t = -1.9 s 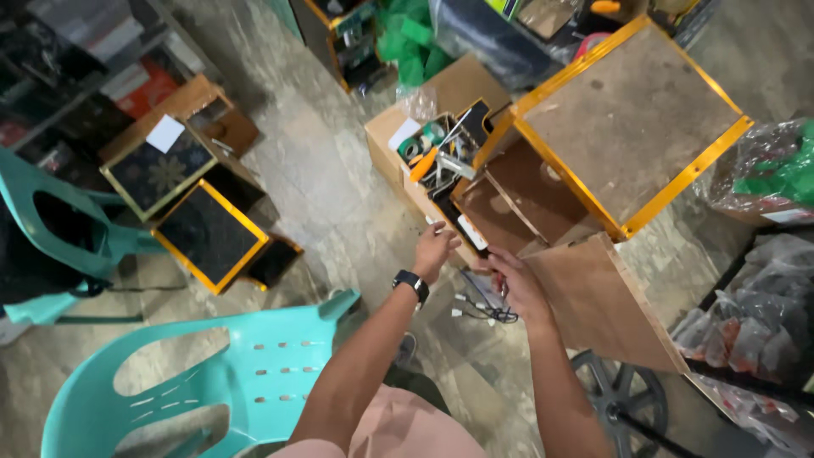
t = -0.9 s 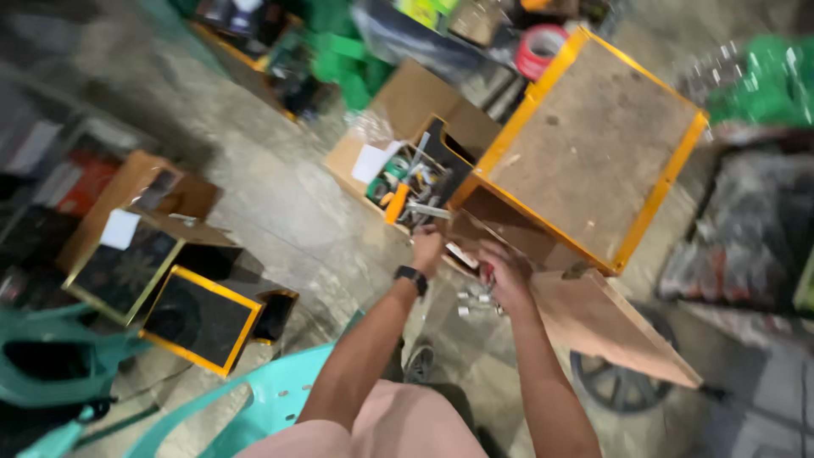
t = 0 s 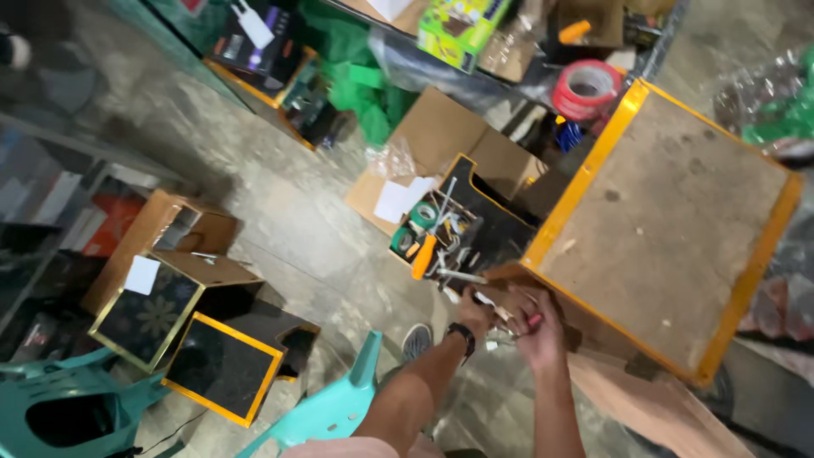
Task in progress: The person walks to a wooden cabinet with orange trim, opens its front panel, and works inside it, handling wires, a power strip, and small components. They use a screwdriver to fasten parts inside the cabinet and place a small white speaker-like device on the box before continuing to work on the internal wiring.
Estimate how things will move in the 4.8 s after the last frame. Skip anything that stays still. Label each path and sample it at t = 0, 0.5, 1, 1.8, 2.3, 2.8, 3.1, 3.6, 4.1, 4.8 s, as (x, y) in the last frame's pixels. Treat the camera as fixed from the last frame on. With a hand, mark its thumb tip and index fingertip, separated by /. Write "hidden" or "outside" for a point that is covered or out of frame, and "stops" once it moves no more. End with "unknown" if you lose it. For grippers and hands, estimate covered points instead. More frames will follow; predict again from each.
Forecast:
small red-handled tool: (533, 321) (528, 315) (541, 281) (561, 275) (584, 276) (569, 276) (568, 278) (562, 288) hidden hidden
left hand: (501, 291)/(482, 264) (492, 290)/(493, 277) (495, 281)/(496, 274) (501, 263)/(502, 254) (504, 269)/(509, 263) (510, 289)/(510, 278) (511, 292)/(507, 279) (510, 283)/(510, 276) (506, 282)/(508, 272) (494, 285)/(489, 266)
right hand: (546, 289)/(517, 285) (542, 288)/(519, 283) (560, 259)/(551, 271) (594, 250)/(565, 249) (630, 258)/(588, 247) (591, 256)/(584, 257) (591, 258)/(574, 259) (591, 267)/(571, 263) (515, 290)/(526, 269) (514, 292)/(528, 278)

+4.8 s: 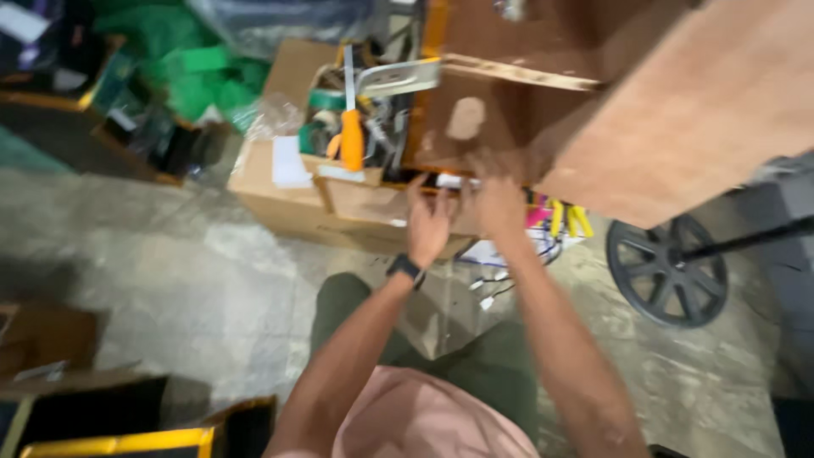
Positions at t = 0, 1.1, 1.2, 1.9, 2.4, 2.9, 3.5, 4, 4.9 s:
white power strip with black cord: hidden hidden hidden (546, 235) (532, 261) (438, 246) (451, 217) (458, 232) (394, 215)
small red-handled tool: hidden hidden hidden (595, 244) (554, 246) (540, 245) (519, 245) (485, 232) (433, 214)
left hand: (443, 191)/(428, 178) (522, 260)/(514, 263) (522, 258)/(515, 260) (527, 257)/(521, 254) (517, 248)/(524, 233) (496, 232)/(497, 209) (447, 212)/(448, 204) (468, 240)/(470, 235) (368, 190)/(370, 190)
right hand: (468, 185)/(474, 161) (546, 209)/(546, 199) (547, 212)/(547, 209) (620, 222)/(612, 222) (571, 227)/(561, 225) (501, 237)/(494, 225) (520, 223)/(508, 219) (481, 220)/(470, 225) (435, 183)/(427, 193)

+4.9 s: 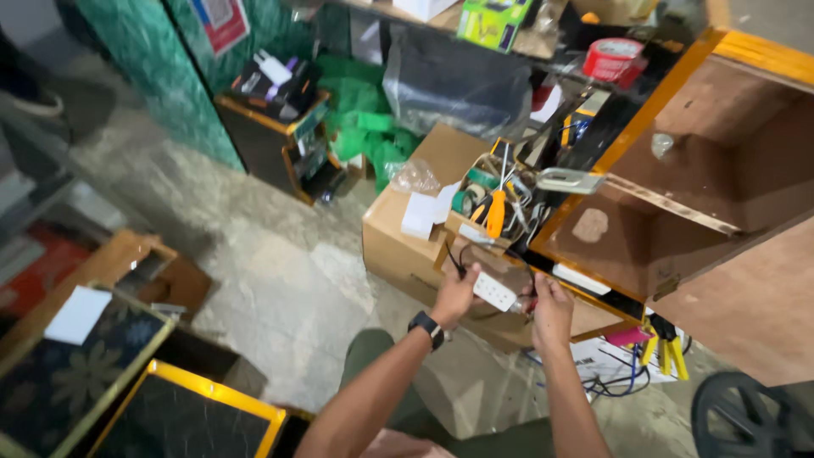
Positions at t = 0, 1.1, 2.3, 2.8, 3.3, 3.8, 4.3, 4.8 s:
white power strip with black cord: (493, 291) (500, 330) (516, 305) (511, 340) (509, 335) (505, 333) (492, 312) (494, 294)
left hand: (480, 262)/(478, 262) (521, 306)/(519, 299) (520, 310)/(517, 301) (525, 322)/(527, 306) (521, 301)/(521, 292) (506, 279)/(511, 286) (478, 256)/(489, 274) (468, 243)/(484, 261)
right hand: (541, 276)/(530, 283) (527, 294)/(524, 291) (534, 293)/(532, 289) (538, 289)/(538, 284) (537, 289)/(546, 267) (520, 298)/(517, 282) (482, 350)/(501, 271) (485, 322)/(500, 280)

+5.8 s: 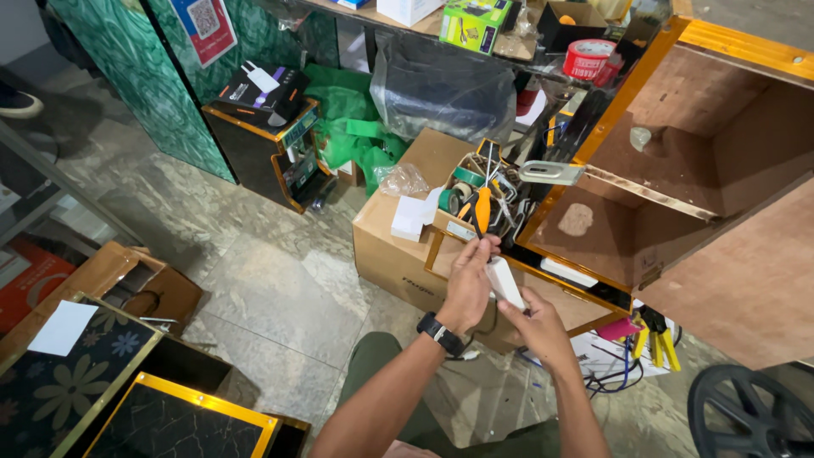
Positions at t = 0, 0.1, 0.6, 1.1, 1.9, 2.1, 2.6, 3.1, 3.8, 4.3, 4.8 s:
white power strip with black cord: (505, 284) (506, 280) (543, 271) (565, 285) (570, 251) (575, 228) (554, 230) (555, 233) stops
orange-handled screwdriver: (482, 209) (482, 209) (482, 209) (482, 209) (482, 209) (482, 209) (492, 185) (478, 179) (482, 156) stops
left hand: (483, 243)/(495, 243) (485, 246)/(495, 244) (494, 262)/(503, 258) (488, 278)/(516, 285) (543, 285)/(547, 269) (503, 230)/(496, 219) (485, 210)/(479, 199) (466, 211)/(461, 199) (497, 234)/(493, 238) (502, 239)/(495, 241) (507, 234)/(501, 234)
right hand: (500, 304)/(501, 296) (509, 295)/(509, 287) (583, 271)/(571, 268) (603, 277)/(591, 275) (567, 269)/(581, 258) (572, 237)/(581, 235) (561, 233)/(564, 232) stops

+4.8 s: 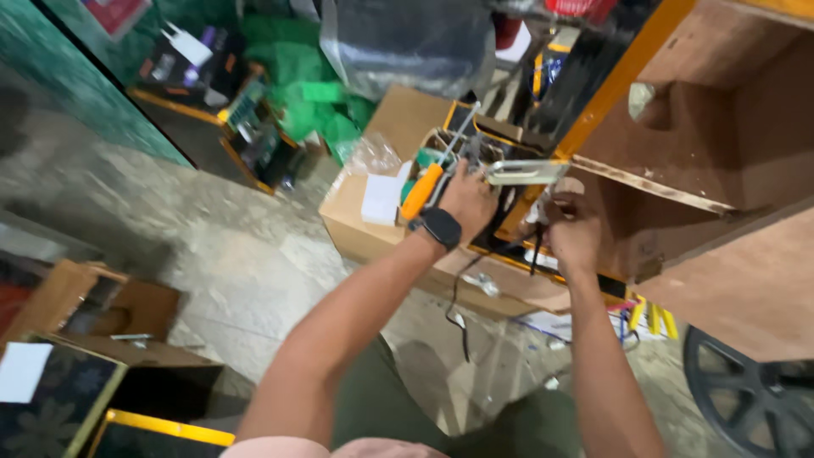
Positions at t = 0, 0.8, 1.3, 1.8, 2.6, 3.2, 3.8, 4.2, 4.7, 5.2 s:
orange-handled screwdriver: (422, 190) (422, 190) (422, 190) (422, 190) (422, 190) (412, 190) (415, 185) (415, 186) (413, 187) (403, 186)
left hand: (489, 206)/(483, 205) (491, 204)/(485, 204) (480, 208)/(480, 203) (479, 187)/(481, 189) (473, 190)/(471, 185) (447, 201)/(459, 202) (461, 192)/(458, 189) (458, 194)/(453, 192) (462, 192)/(460, 191) (457, 207)/(463, 209)

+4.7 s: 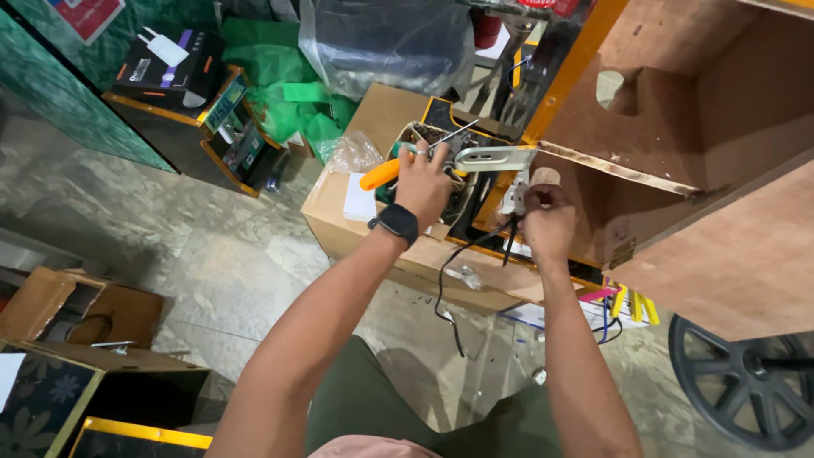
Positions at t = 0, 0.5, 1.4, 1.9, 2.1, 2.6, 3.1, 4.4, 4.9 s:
orange-handled screwdriver: (382, 174) (366, 169) (361, 179) (357, 179) (354, 180) (340, 185) (327, 204) hidden (364, 172)
left hand: (444, 186)/(441, 185) (438, 201)/(445, 203) (456, 186)/(451, 185) (453, 185)/(449, 182) (455, 187)/(450, 186) (449, 183)/(451, 183) (437, 183)/(440, 180) (422, 182)/(425, 174) (424, 203)/(448, 194)
right hand: (531, 193)/(529, 191) (534, 193)/(531, 191) (533, 190)/(530, 191) (531, 189)/(528, 189) (530, 188)/(527, 188) (533, 187)/(532, 185) (534, 194)/(535, 189) (523, 189)/(521, 182) (514, 196)/(518, 193)

